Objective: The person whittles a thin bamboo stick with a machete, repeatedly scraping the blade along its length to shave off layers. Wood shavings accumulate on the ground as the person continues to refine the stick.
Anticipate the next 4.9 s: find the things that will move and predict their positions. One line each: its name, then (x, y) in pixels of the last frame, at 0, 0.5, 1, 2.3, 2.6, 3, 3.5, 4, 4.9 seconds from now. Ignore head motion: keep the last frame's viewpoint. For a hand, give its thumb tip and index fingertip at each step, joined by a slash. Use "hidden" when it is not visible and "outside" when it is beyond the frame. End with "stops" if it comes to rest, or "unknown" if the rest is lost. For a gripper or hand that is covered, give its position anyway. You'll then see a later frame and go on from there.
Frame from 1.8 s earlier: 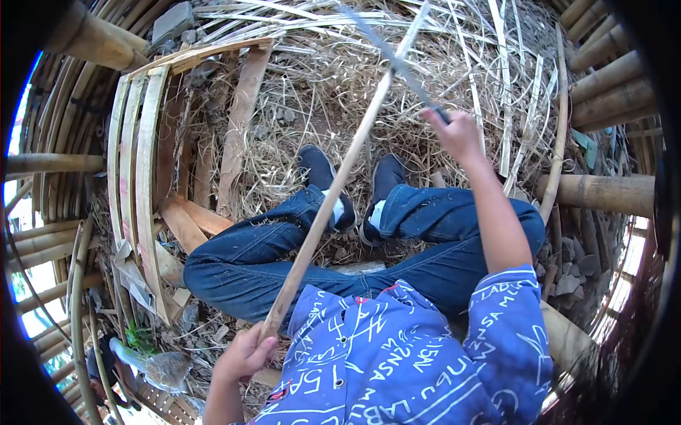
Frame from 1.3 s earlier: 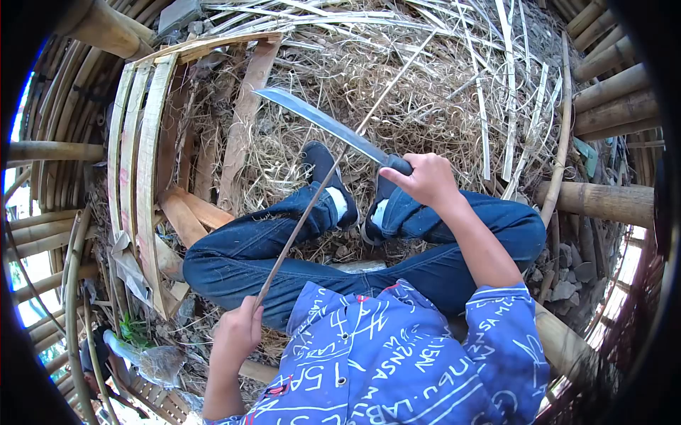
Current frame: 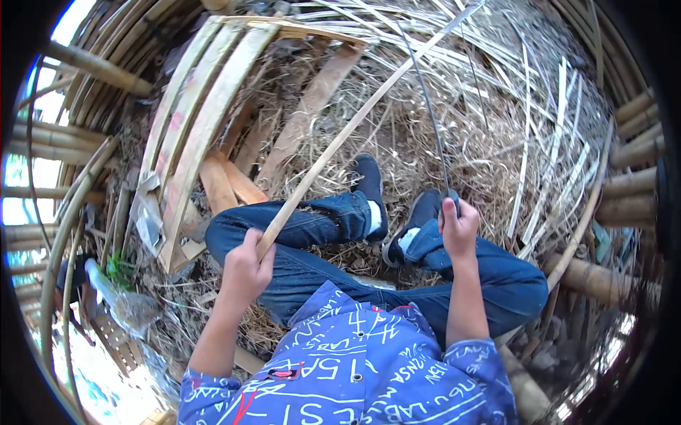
long thin bamboo stick: (346, 133) (349, 118) (358, 168) (364, 172) (367, 177) (366, 179) (377, 178) (380, 180) (369, 174)
machete with black handle: (434, 130) (405, 155) (404, 169) (332, 204) (335, 207) (351, 178) (376, 159) (397, 139) (348, 196)
left hand: (271, 243)/(264, 240) (307, 223)/(295, 218) (343, 238)/(345, 247) (336, 277)/(318, 260) (326, 281)/(313, 271) (324, 274)/(314, 272) (321, 285)/(313, 282) (317, 293)/(309, 292) (306, 290)/(295, 287)
right hand: (444, 195)/(444, 216) (424, 234)/(420, 253) (425, 234)/(408, 256) (363, 255)/(380, 259) (380, 248)/(400, 246) (387, 232)/(405, 235) (406, 196)/(427, 203) (417, 181)/(433, 193) (386, 228)/(408, 226)

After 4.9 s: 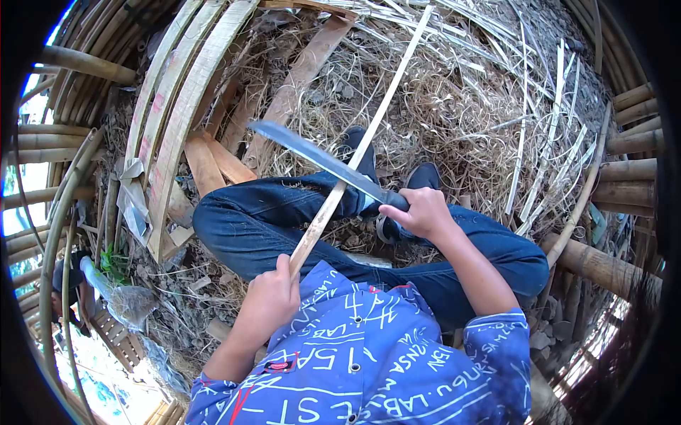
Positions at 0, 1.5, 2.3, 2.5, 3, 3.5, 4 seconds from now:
long thin bamboo stick: (363, 147) (369, 138) (387, 163) (381, 158) (382, 159) (377, 162) (380, 168)
machete with black handle: (340, 170) (380, 100) (418, 107) (422, 98) (426, 103) (434, 98) (444, 98)
left hand: (298, 273)/(287, 269) (283, 281)/(272, 276) (288, 294)/(278, 287) (286, 291)/(277, 283) (281, 293)/(273, 286) (276, 294)/(269, 287) (276, 297)/(268, 289)
right hand: (382, 203)/(404, 201) (406, 144)/(423, 155) (443, 140)/(458, 152) (437, 137)/(453, 148) (445, 144)/(460, 155) (452, 135)/(468, 148) (461, 133)/(475, 147)

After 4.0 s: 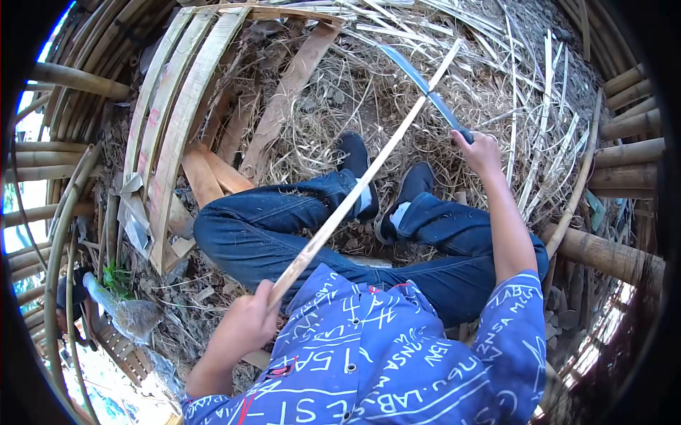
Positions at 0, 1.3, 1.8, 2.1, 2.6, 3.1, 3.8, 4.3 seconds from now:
machete with black handle: (433, 98) (399, 135) (396, 127) (440, 95) (455, 99) (403, 128) (398, 141) (440, 120)
left hand: (278, 302)/(270, 294) (273, 306)/(265, 298) (273, 310)/(262, 299) (271, 303)/(259, 291) (248, 315)/(245, 301) (262, 302)/(251, 293) (237, 276)/(227, 283) (234, 277)/(225, 284)
right hand: (451, 130)/(467, 143) (442, 161)/(457, 157) (436, 156)/(455, 158) (458, 125)/(472, 144) (472, 133)/(487, 150) (427, 157)/(449, 167) (420, 173)/(444, 180) (462, 156)/(484, 161)

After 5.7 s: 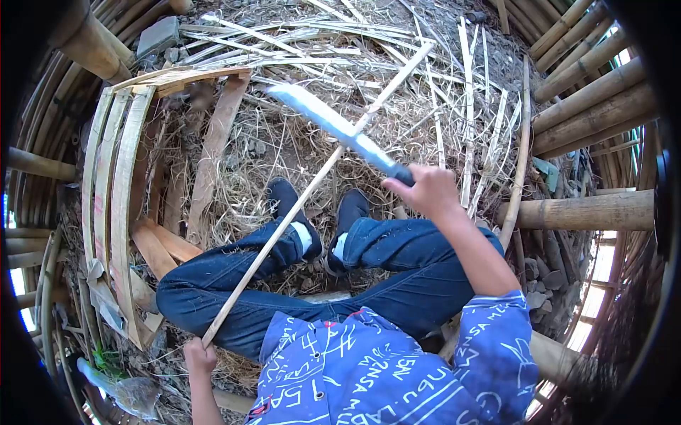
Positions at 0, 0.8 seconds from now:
machete with black handle: (351, 138) (372, 112)
right hand: (382, 182)/(411, 180) (411, 150)/(436, 154)

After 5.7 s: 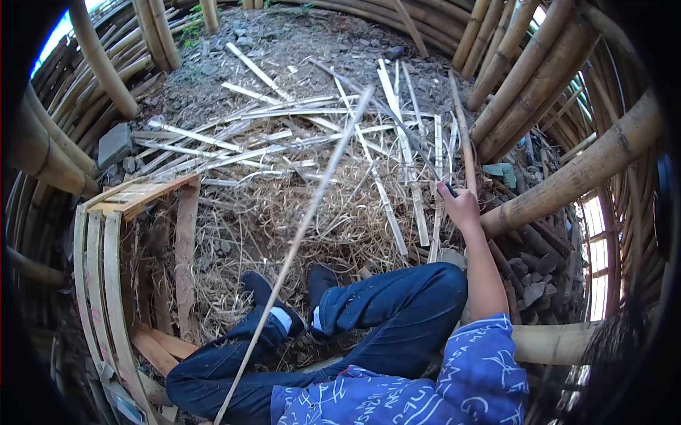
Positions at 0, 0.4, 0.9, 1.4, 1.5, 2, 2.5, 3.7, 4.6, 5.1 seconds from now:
long thin bamboo stick: (295, 246) (236, 276) (245, 281) (259, 292) (262, 303) (262, 303) (262, 303) (262, 303) (271, 286) (266, 276)
machete with black handle: (396, 120) (318, 206) (240, 298) (263, 282) (281, 282) (292, 286) (289, 290) (284, 284) (280, 283) (236, 331)
left hand: outside (232, 409)/(229, 416) (252, 389)/(236, 382) (250, 398)/(226, 381) outside/(235, 422) outside outside/(330, 420) unknown
right hand: (432, 181)/(445, 203) (321, 260)/(329, 268) (260, 347)/(274, 347) (279, 336)/(286, 337) (291, 332)/(297, 334) (303, 330)/(310, 332) (300, 333)/(306, 334) (298, 332)/(304, 333) (293, 328)/(300, 331) (280, 361)/(296, 350)

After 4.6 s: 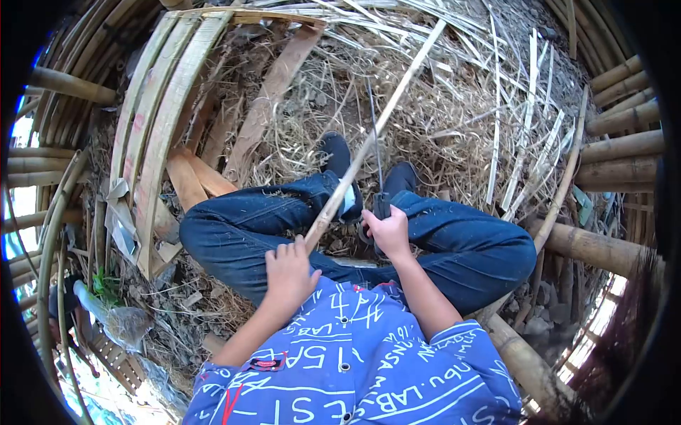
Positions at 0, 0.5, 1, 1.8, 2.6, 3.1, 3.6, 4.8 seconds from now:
long thin bamboo stick: (362, 156) (365, 143) (364, 138) (365, 144) (348, 136) (346, 139) (347, 149) (349, 138)
machete with black handle: (378, 157) (307, 184) (333, 155) (354, 133) (287, 185) (294, 179) (294, 187) (278, 182)
left hand: (316, 267)/(303, 242) (301, 245)/(294, 249) (288, 247)/(281, 251) (292, 250)/(277, 256) (291, 226)/(276, 226) (289, 226)/(278, 227) (292, 239)/(290, 242) (290, 231)/(285, 231)
right hand: (365, 210)/(368, 217) (340, 239)/(358, 234) (378, 197)/(394, 197) (374, 176)/(388, 186) (339, 224)/(362, 220) (339, 225)/(365, 221) (344, 232)/(368, 228) (327, 228)/(347, 226)

